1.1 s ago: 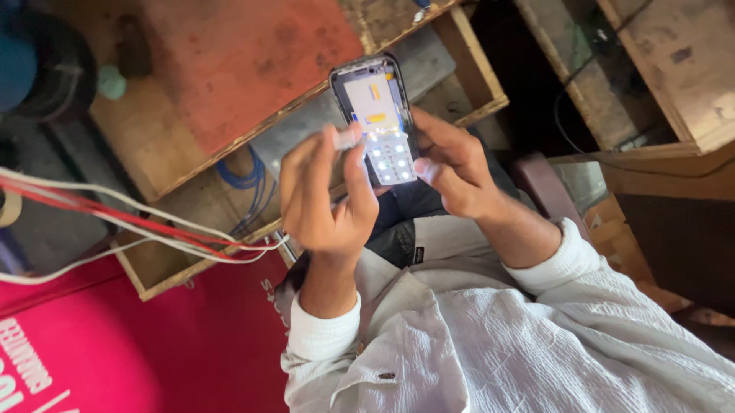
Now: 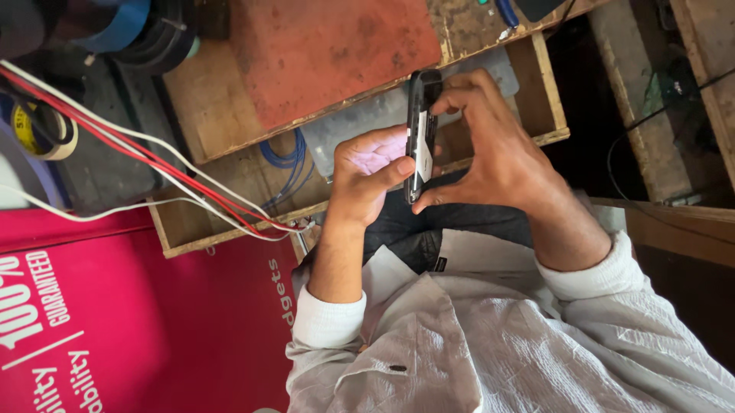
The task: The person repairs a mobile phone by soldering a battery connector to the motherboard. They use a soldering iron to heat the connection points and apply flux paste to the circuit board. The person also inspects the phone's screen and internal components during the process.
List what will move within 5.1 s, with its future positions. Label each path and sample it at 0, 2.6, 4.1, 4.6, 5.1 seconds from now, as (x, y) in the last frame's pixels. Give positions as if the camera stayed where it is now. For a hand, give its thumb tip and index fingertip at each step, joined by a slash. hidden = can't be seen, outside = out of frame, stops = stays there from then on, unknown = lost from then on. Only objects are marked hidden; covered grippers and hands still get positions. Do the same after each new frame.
opened black keypad phone: (420, 135) (368, 25) (365, 20) stops
small white-backed LCD screen: hidden (356, 14) (340, 49) stops
white and black Lava battery: (425, 146) outside stops
left hand: (410, 165)/(415, 127) (373, 46)/outside (360, 65)/(321, 16) stops
right hand: (419, 204)/(438, 103) outside (407, 70)/(401, 48) stops

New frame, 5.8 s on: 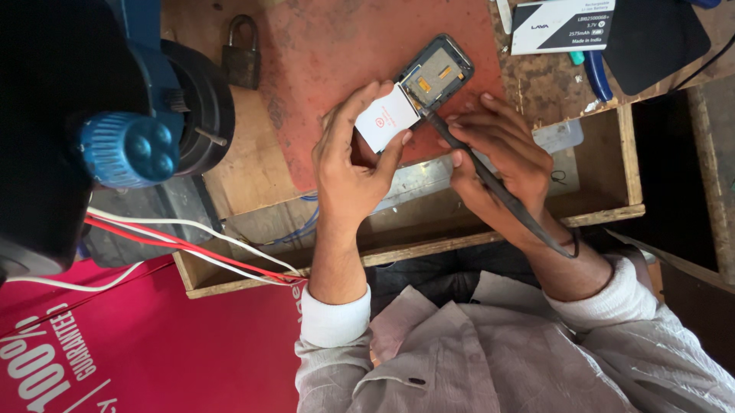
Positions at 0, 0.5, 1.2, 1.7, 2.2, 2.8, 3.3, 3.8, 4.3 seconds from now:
left hand: (404, 131)/(371, 84) (405, 132)/(373, 84) (412, 128)/(386, 78) (408, 126)/(390, 78) (403, 122)/(395, 76) (390, 114)/(397, 77) (392, 113)/(400, 75) stops

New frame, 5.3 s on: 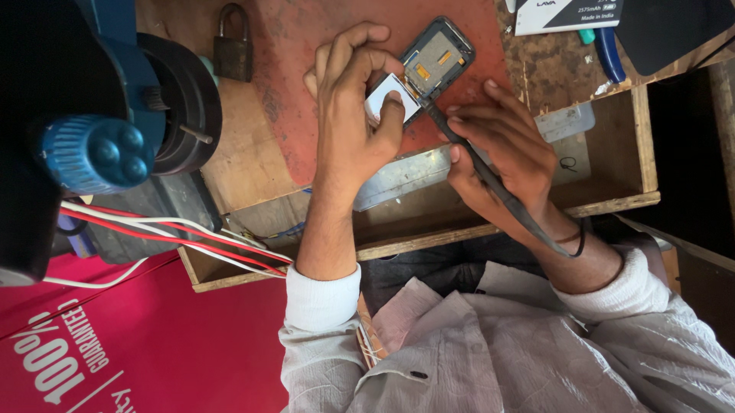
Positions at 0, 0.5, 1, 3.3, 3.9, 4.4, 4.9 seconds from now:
soldering iron: (490, 177) (491, 176) (528, 174) (582, 60) (556, 171) (550, 169) (549, 174)
right hand: (448, 146)/(454, 127) (448, 146)/(453, 125) (493, 132)/(499, 101) (565, 12)/outside (507, 154)/(524, 134) (512, 155)/(527, 135) (510, 166)/(524, 142)

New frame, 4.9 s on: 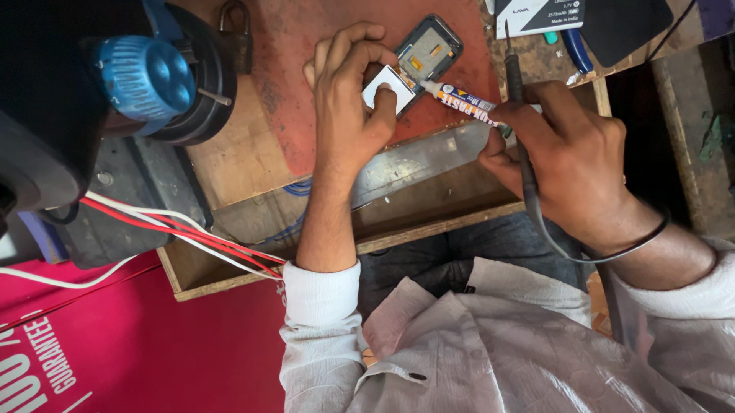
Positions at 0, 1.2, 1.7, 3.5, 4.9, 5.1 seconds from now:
soldering iron: (523, 143) hidden (526, 133) (566, 61) (485, 148) (484, 149)
left hand: (380, 93)/(390, 63) (382, 91)/(391, 61) (374, 99)/(384, 67) (377, 97)/(387, 66) (375, 107)/(382, 76) (375, 106)/(382, 75)

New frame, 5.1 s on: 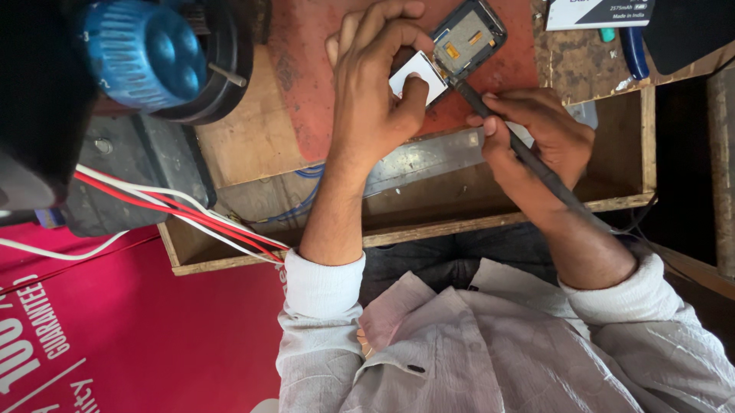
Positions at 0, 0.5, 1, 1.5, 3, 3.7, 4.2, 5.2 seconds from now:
soldering iron: (525, 151) (522, 158) (518, 161) (519, 162) (515, 164) (514, 165) (516, 166) (522, 169)
right hand: (486, 116)/(490, 97) (484, 119)/(487, 103) (484, 123)/(487, 107) (486, 125)/(490, 110) (484, 129)/(491, 112) (484, 132)/(491, 115) (486, 133)/(492, 116) (491, 133)/(499, 117)

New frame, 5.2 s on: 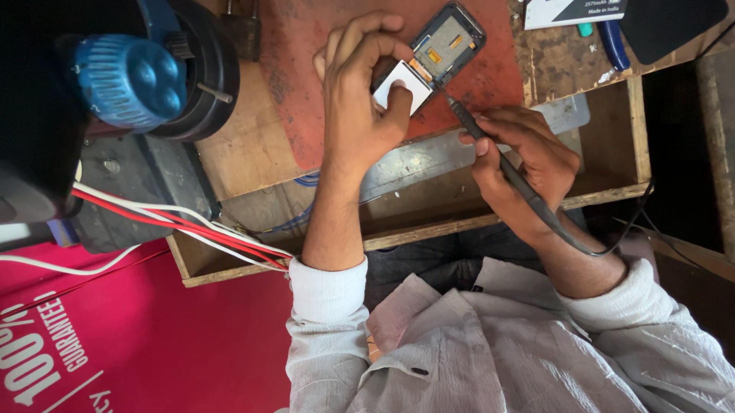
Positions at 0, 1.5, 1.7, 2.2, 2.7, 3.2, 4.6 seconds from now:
opened black keypad phone: (433, 56) (445, 87) stops
small white-backed LCD screen: (402, 88) (395, 116) (425, 158) (637, 258) (604, 232) (541, 174) (437, 96)
soldering iron: (508, 170) (510, 172) (517, 170) (582, 140) (715, 220) (661, 208) (592, 170)
left hand: (395, 89)/(406, 61) (388, 101)/(385, 72) (417, 143)/(413, 112) (605, 295)/(643, 291) (598, 283)/(612, 297) (527, 213)/(520, 171) (457, 85)/(436, 71)
right hand: (475, 136)/(482, 121) (477, 132)/(477, 115) (484, 130)/(488, 110) (599, 135)/(592, 102) (690, 229)/(700, 185) (577, 185)/(642, 161) (533, 130)/(540, 114)

